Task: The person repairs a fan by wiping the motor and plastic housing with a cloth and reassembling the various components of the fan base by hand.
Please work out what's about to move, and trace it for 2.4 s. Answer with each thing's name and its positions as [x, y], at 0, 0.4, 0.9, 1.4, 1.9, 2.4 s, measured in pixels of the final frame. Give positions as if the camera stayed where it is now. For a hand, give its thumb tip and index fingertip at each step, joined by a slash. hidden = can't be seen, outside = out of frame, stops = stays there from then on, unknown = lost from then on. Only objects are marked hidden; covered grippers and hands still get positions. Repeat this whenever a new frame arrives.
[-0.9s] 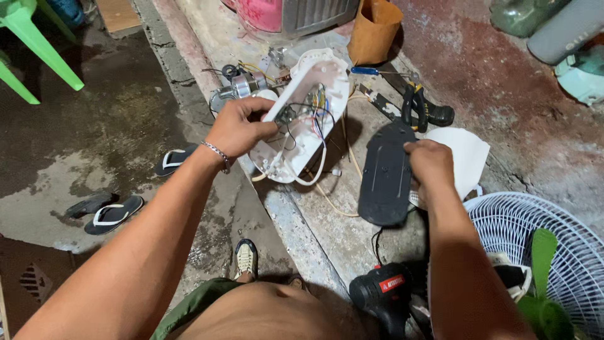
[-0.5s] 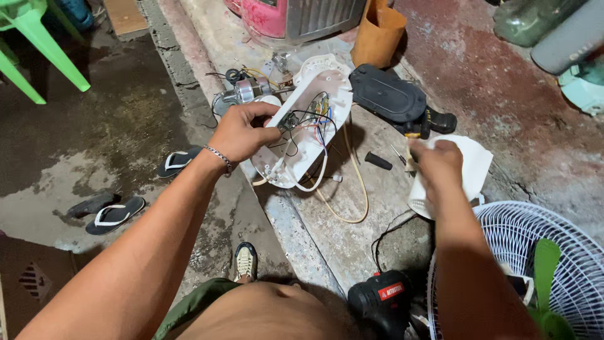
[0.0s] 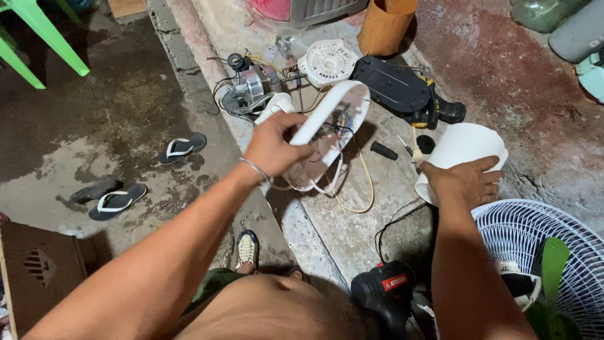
white plastic fan base: [323, 137] [334, 152] [328, 163] [344, 153] [330, 165] [345, 181]
white plastic motor cover: [462, 159] [451, 152] [475, 167] stops
metal fan motor with wires: [248, 92] [248, 92] [248, 92] [248, 92] [248, 92] [298, 80]
left hand: [311, 151]/[308, 123] [335, 176]/[330, 155] [297, 164]/[282, 167] [288, 128]/[296, 138] [279, 138]/[286, 149] [268, 74]/[307, 89]
right hand: [421, 166]/[502, 162] [423, 160]/[501, 136] [360, 119]/[372, 92] [287, 158]/[313, 122] [293, 158]/[312, 127] [307, 166]/[338, 122]

